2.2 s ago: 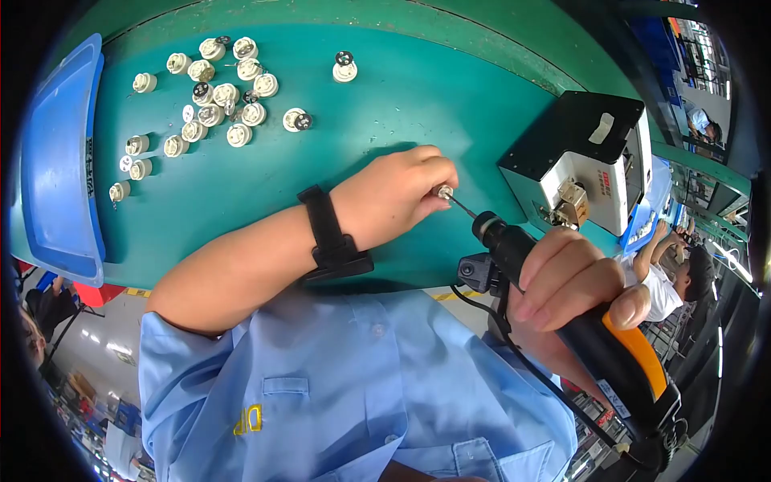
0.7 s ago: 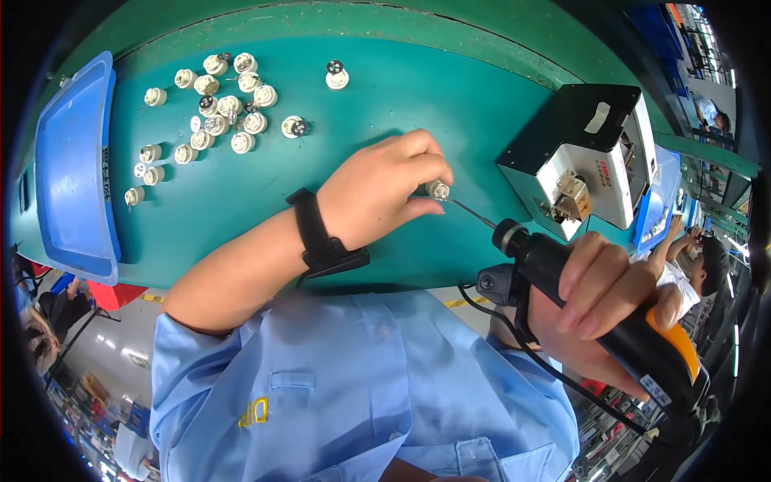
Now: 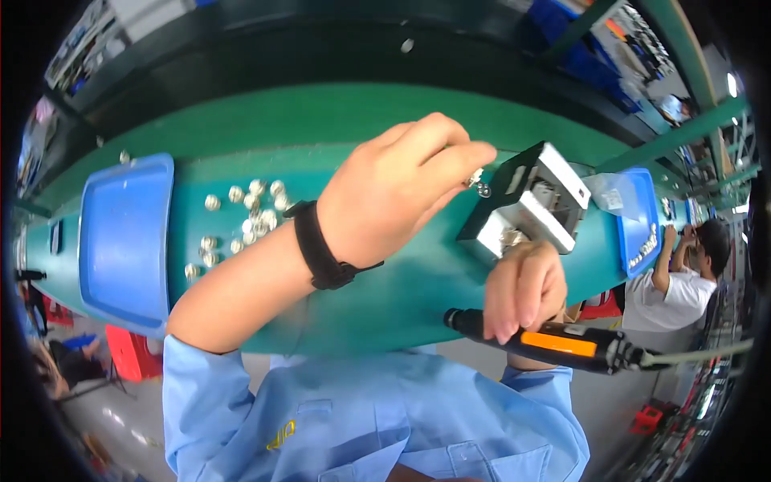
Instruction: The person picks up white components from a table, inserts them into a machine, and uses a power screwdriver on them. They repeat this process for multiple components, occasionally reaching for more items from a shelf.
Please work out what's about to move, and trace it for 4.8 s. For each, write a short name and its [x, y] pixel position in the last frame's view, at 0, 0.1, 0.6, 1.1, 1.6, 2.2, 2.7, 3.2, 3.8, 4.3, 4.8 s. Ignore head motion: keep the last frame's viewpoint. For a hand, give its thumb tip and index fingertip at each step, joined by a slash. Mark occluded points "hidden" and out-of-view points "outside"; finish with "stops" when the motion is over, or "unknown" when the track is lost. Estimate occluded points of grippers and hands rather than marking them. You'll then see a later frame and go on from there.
black and orange power screwdriver: [542, 340] [549, 345] [572, 290] [553, 247] [515, 279] [542, 285] [531, 286] [525, 277] [518, 268] [541, 297] [558, 306]
white round component: [475, 178] [496, 172] [566, 151] outside hidden hidden hidden hidden hidden hidden hidden
white round component: [124, 158] [124, 158] [124, 158] [124, 158] [124, 158] [124, 158] [124, 158] hidden hidden hidden [360, 239]
white round component: [99, 141] [99, 141] [99, 141] [99, 141] [99, 141] [99, 141] [99, 141] [99, 141] [194, 169] [350, 216] [376, 239]
left hand: [453, 179]/[479, 161] [522, 161]/[552, 148] [562, 155]/[567, 141] outside unknown
right hand: [538, 330]/[528, 322] [541, 341]/[534, 327] [563, 225]/[575, 215] [612, 251]/[592, 210] [487, 295]/[506, 239] [538, 296]/[542, 236] [574, 304]/[539, 241] [551, 320]/[556, 269] [527, 278]/[528, 247] [537, 318]/[554, 266] [553, 321]/[555, 273]

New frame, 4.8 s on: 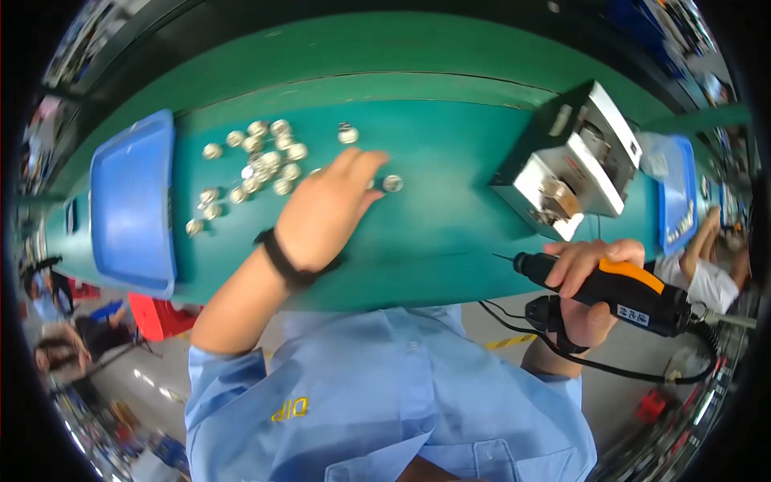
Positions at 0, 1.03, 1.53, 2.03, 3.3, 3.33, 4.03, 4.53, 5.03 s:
black and orange power screwdriver: [608, 289] [663, 233] [597, 243] [554, 244] [657, 234] [658, 229] [619, 195] [558, 250] [582, 260]
white round component: [369, 183] [470, 218] [462, 213] [451, 213] [464, 219] [464, 219] [453, 223] stops
left hand: [375, 197]/[385, 174] [452, 238]/[457, 218] [455, 235]/[464, 217] [458, 236]/[463, 219] [457, 237]/[461, 222] [456, 237]/[461, 222] [452, 235]/[464, 220] [456, 238]/[469, 223] [456, 226]/[461, 214]
right hand: [602, 309]/[608, 242] [695, 247]/[674, 219] [668, 282]/[637, 214] [583, 290]/[566, 225] [704, 258]/[675, 213] [707, 236]/[676, 197] [663, 161]/[629, 140] [570, 276]/[568, 215] [624, 317]/[627, 243]

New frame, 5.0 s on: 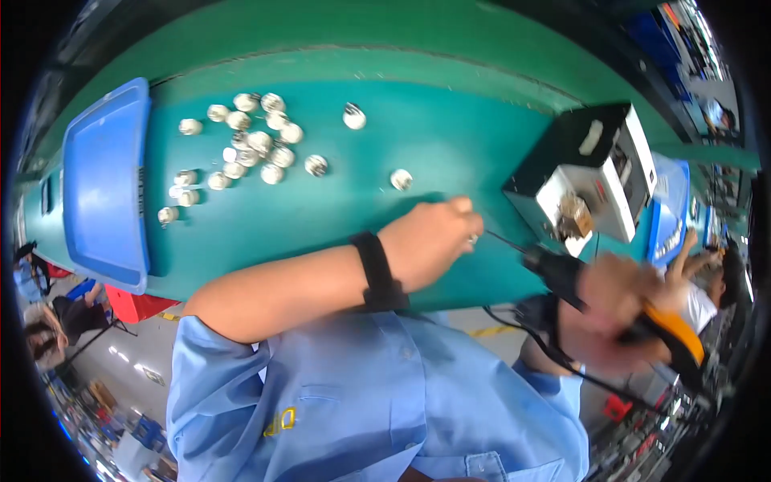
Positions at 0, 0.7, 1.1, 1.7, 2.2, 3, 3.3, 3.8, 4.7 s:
black and orange power screwdriver: [614, 307] [662, 327] [671, 301] [643, 288] [601, 291] [602, 290] [669, 316] [679, 244] [618, 286]
white round component: [471, 240] outside stops
white round component: [401, 180] [401, 180] [431, 199] [465, 222] [464, 221] [465, 222] [471, 224] [475, 226] [469, 228]
left hand: [469, 233]/[476, 221] [420, 195]/[407, 169] [447, 231]/[457, 216] [457, 232]/[472, 216] [457, 233]/[474, 217] [461, 233]/[475, 218] [461, 228]/[469, 221] [458, 230]/[466, 221] [460, 237]/[461, 220]
right hand: [642, 367]/[657, 300] [690, 378]/[704, 320] [692, 346]/[696, 282] [699, 310]/[680, 251] [599, 346]/[616, 266] [618, 354]/[614, 268] [702, 367]/[711, 305] [720, 246]/[701, 220] [660, 329]/[641, 243]

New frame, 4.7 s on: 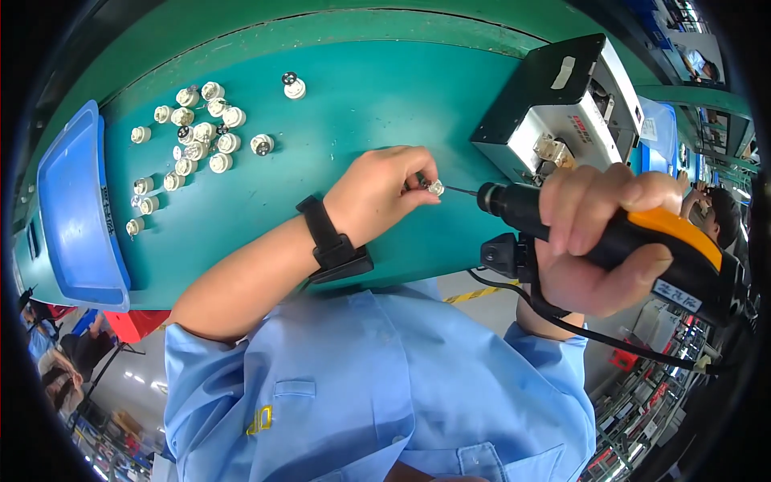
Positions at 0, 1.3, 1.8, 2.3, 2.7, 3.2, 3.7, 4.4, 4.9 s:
black and orange power screwdriver: [614, 239] [649, 270] [673, 291] [683, 238] [680, 229] [682, 226] [625, 236] [591, 198] [681, 256]
white round component: [434, 187] [409, 16] [565, 23] stops
white round component: [294, 87] hidden [360, 120] [411, 177] [413, 177] [411, 179] [426, 179] [430, 181] [416, 180]
left hand: [431, 199]/[429, 180] [393, 33]/[382, 16] [356, 132]/[368, 119] [416, 185]/[420, 173] [410, 186]/[423, 169] [413, 186]/[423, 171] [424, 188]/[437, 169] [426, 190]/[438, 172] [423, 190]/[424, 175]
right hand: [672, 292]/[638, 184] [704, 340]/[713, 259] [707, 347]/[723, 282] [720, 235]/[702, 190] [722, 246]/[703, 191] [728, 238]/[704, 187] [690, 281]/[658, 194] [596, 184]/[552, 120] [724, 304]/[724, 231]

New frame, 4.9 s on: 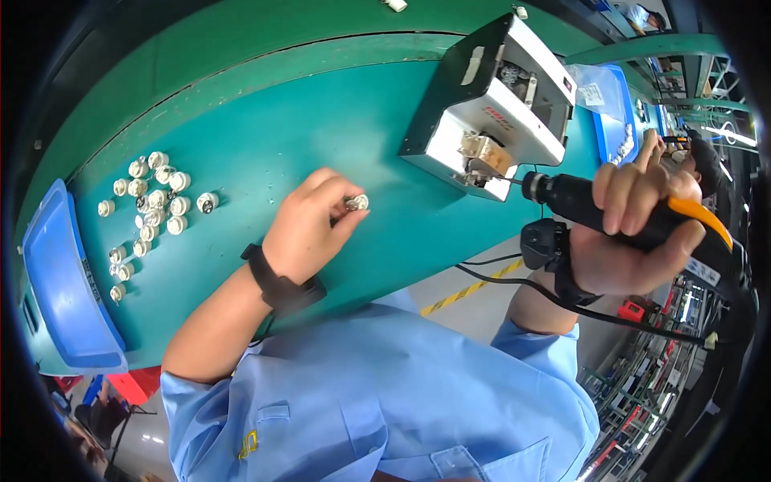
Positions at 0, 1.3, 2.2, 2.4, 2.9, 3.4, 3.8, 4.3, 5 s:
black and orange power screwdriver: [632, 223] [471, 244] [609, 245] [622, 243] [629, 220] [624, 163] [568, 164] [501, 229] [435, 232]
white round component: [358, 202] [373, 201] [460, 2] stops
white round component: [207, 202] [207, 202] [207, 202] [246, 205] [346, 212] [355, 209] [357, 207] [362, 206] [369, 207]
left hand: [362, 212]/[360, 198] [363, 215]/[370, 195] [226, 144]/[230, 104] [216, 213]/[227, 195] [344, 216]/[352, 204] [356, 213]/[363, 200] [350, 208]/[358, 196] [352, 212]/[364, 198] [363, 218]/[365, 198]
right hand: [699, 263]/[681, 183] [494, 286]/[458, 187] [678, 276]/[667, 209] [685, 290]/[682, 217] [680, 236]/[647, 174] [671, 130]/[637, 116] [621, 129]/[572, 106] [585, 254]/[501, 161] [421, 242]/[418, 164]

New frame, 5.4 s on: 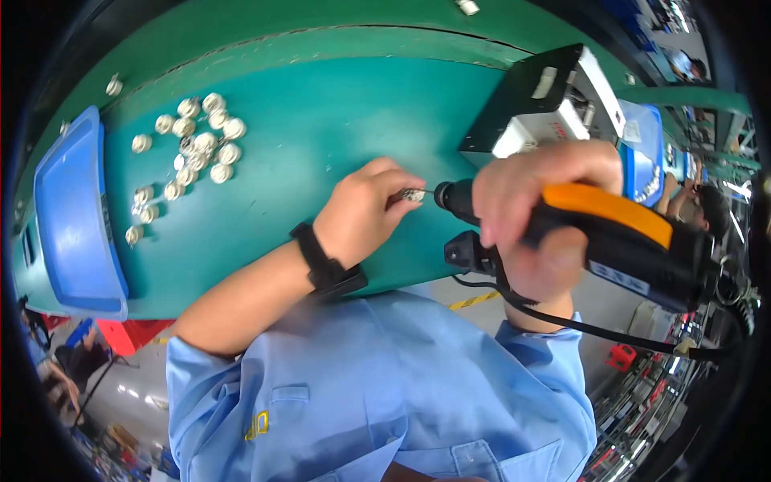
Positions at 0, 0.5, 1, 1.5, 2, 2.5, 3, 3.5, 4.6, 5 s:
black and orange power screwdriver: [578, 227] [662, 237] [650, 198] [584, 224] [556, 227] [637, 259] [634, 273] [645, 290] [669, 201] [608, 233]
white round component: [413, 195] [397, 191] [398, 194] [415, 193] [423, 195] [407, 68] outside outside hidden hidden
white round component: [114, 87] [114, 87] [114, 87] [114, 87] [114, 87] [114, 87] [174, 44] [240, 14] [408, 202] [412, 200]
left hand: [414, 204]/[418, 188] [408, 198]/[413, 178] [411, 203]/[415, 186] [417, 205]/[420, 188] [419, 205]/[424, 185] [406, 63]/[401, 46] outside [247, 41]/[237, 27] [389, 209]/[396, 193] [403, 207]/[411, 187]
right hand: [578, 252]/[545, 160] [701, 259]/[687, 207] [700, 195]/[670, 163] [625, 244]/[579, 173] [581, 264]/[547, 189] [688, 314]/[682, 249] [660, 298]/[655, 259] [674, 321]/[675, 274] [699, 182]/[677, 156] [681, 235]/[646, 175]

